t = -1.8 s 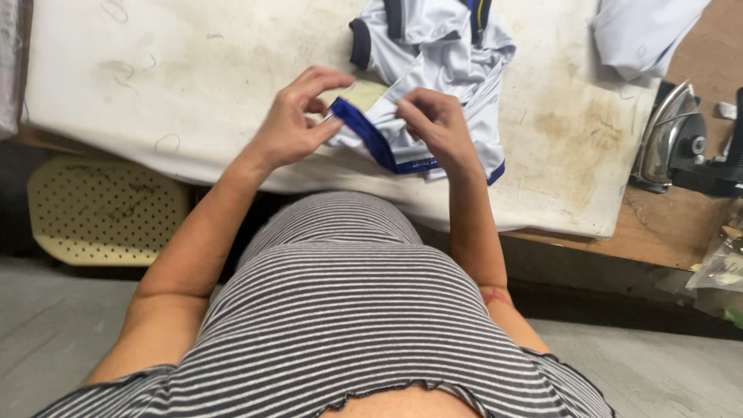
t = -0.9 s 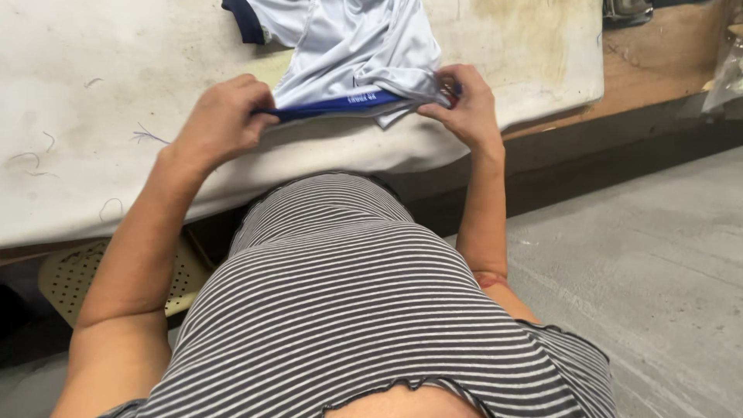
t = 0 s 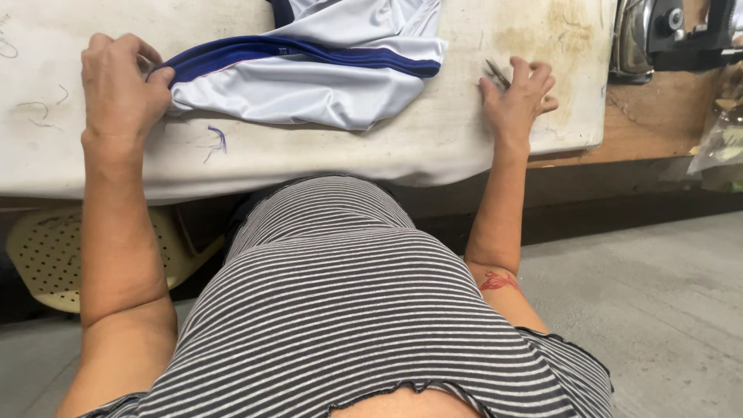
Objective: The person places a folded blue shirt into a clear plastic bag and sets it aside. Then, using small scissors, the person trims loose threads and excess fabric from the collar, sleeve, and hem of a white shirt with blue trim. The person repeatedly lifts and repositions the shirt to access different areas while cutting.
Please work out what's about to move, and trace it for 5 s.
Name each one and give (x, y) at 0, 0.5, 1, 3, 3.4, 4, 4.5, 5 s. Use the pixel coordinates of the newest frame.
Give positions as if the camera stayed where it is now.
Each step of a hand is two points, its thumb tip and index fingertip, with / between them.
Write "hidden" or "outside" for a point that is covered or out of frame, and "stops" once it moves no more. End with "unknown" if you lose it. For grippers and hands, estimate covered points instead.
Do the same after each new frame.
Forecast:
white shirt with blue trim: (319, 60) outside outside hidden (259, 77) (272, 104) (286, 110) (271, 112)
small thread-snip scissors: (498, 77) (523, 90) (523, 90) (523, 90) (523, 90) (523, 90) (540, 91) (203, 49)
left hand: (165, 79)/(150, 66) (131, 38)/(124, 38) outside unknown
right hand: (489, 77)/(511, 64) outside unknown

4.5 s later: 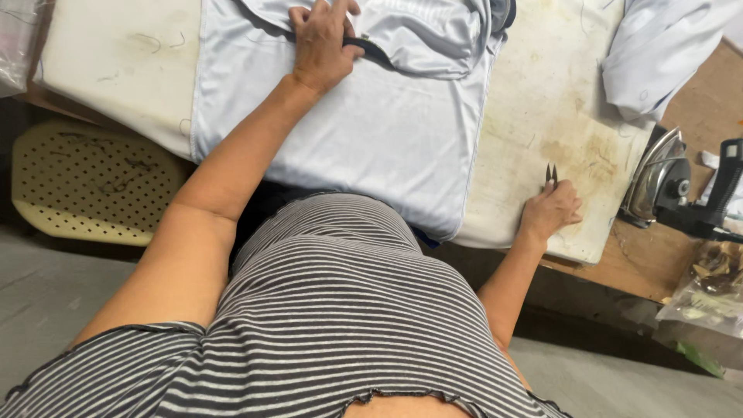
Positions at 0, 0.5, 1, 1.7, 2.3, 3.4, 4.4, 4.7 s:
white shirt with blue trim: (354, 116) (340, 113) (344, 118) (343, 115) (343, 117) (361, 106) (432, 28) (420, 33)
small thread-snip scissors: (551, 182) (360, 50) (354, 49) (380, 60) (377, 52) (507, 94) (557, 136) (557, 136)
left hand: (362, 50)/(357, 16) (350, 46)/(343, 29) (349, 45)/(346, 24) (354, 47)/(366, 37) (355, 47)/(358, 38) (350, 49)/(357, 28) unknown
right hand: (553, 182)/(556, 183) (363, 57)/(374, 64) (363, 52)/(377, 66) (387, 65)/(389, 83) (386, 54)/(391, 71) (509, 89)/(508, 102) (414, 74)/(419, 66) (407, 79)/(416, 71)

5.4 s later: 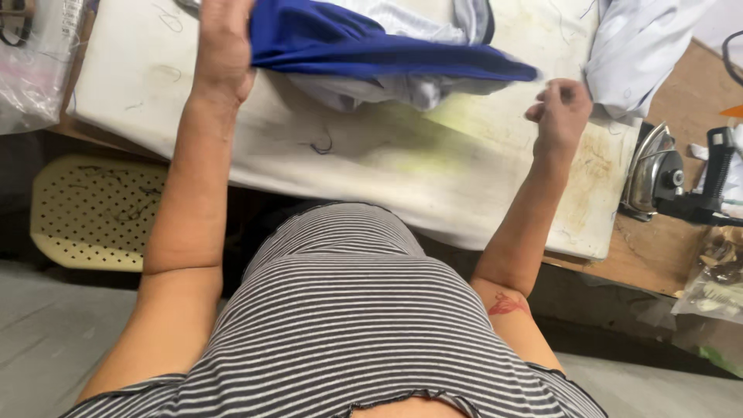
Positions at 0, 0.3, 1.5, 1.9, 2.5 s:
white shirt with blue trim: (377, 56) (367, 70) (498, 130) (397, 57) (456, 156)
left hand: outside/(276, 4) (537, 198)/(551, 174) (423, 156)/(458, 129) unknown
right hand: (540, 77)/(537, 76) (405, 76)/(386, 56) (426, 73)/(417, 74) (581, 55)/(576, 58) (446, 63)/(427, 67)

